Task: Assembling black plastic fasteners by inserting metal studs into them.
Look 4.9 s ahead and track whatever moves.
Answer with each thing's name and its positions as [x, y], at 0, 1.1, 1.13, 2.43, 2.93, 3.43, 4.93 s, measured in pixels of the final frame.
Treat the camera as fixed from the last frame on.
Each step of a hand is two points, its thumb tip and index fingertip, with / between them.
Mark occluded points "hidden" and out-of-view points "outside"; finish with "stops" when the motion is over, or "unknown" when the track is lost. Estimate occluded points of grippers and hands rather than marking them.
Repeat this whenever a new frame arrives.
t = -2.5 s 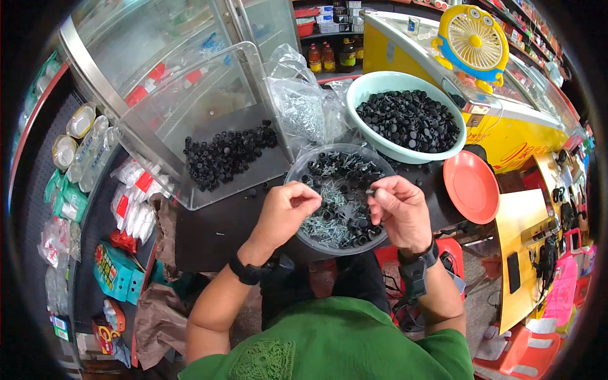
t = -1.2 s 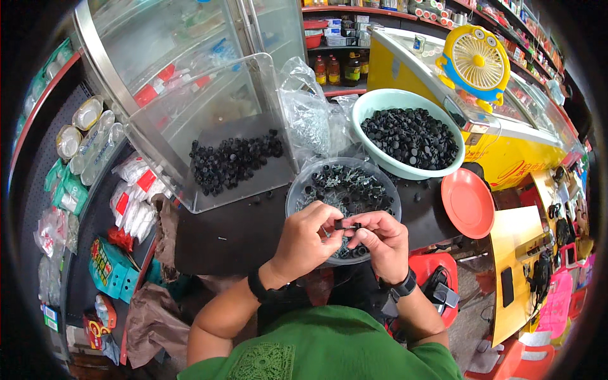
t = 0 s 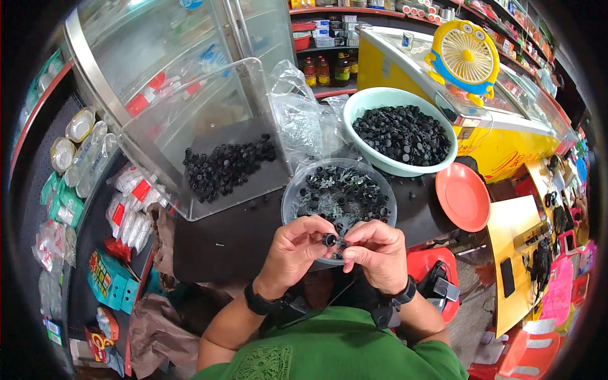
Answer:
black plastic fastener cap: [329, 239] [344, 243] [345, 243] [342, 243] [338, 231] [405, 135] hidden
black fastener insert with stud: [343, 244] [351, 245] [351, 244] [346, 243] [342, 231] [407, 135] hidden
left hand: [326, 249]/[329, 232] [338, 249]/[345, 235] [338, 249]/[345, 235] [338, 247]/[343, 236] [333, 238]/[338, 223] [292, 221]/[297, 206] [246, 178]/[243, 169]
right hand: [347, 252]/[350, 241] [356, 248]/[355, 241] [356, 248]/[356, 241] [348, 244]/[353, 233] [348, 235]/[346, 221] [407, 141]/[403, 139] [366, 219]/[360, 212]

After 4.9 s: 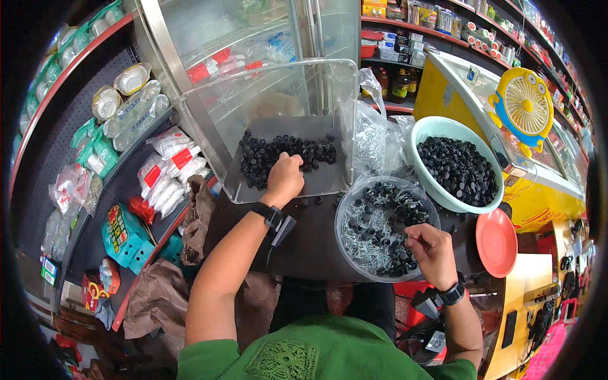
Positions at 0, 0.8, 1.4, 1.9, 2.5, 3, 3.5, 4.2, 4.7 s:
black plastic fastener insert: hidden [344, 194] [380, 234] [387, 238] [389, 246] [391, 252] [412, 236] [416, 254] [401, 258]
small metal stud: [406, 236] [398, 239] [384, 235] [390, 238] hidden hidden hidden [412, 253] [397, 256]
black plastic fastener cap: [304, 202] [304, 202] [304, 202] [304, 202] [304, 202] [304, 202] [331, 217] [379, 244] [383, 249]
left hand: [300, 173]/[299, 163] [335, 192]/[340, 193] [365, 229]/[377, 235] [377, 239]/[385, 238] [380, 256]/[388, 244] [388, 259]/[393, 239] [305, 210]/[302, 196] [372, 248]/[380, 234] [375, 254]/[383, 240]
right hand: [413, 243]/[410, 235] [403, 240]/[405, 232] [387, 238]/[393, 233] [397, 238]/[402, 236] [393, 254]/[399, 248] [401, 251]/[398, 238] [424, 235]/[417, 233] [425, 255]/[418, 247] [404, 260]/[407, 253]

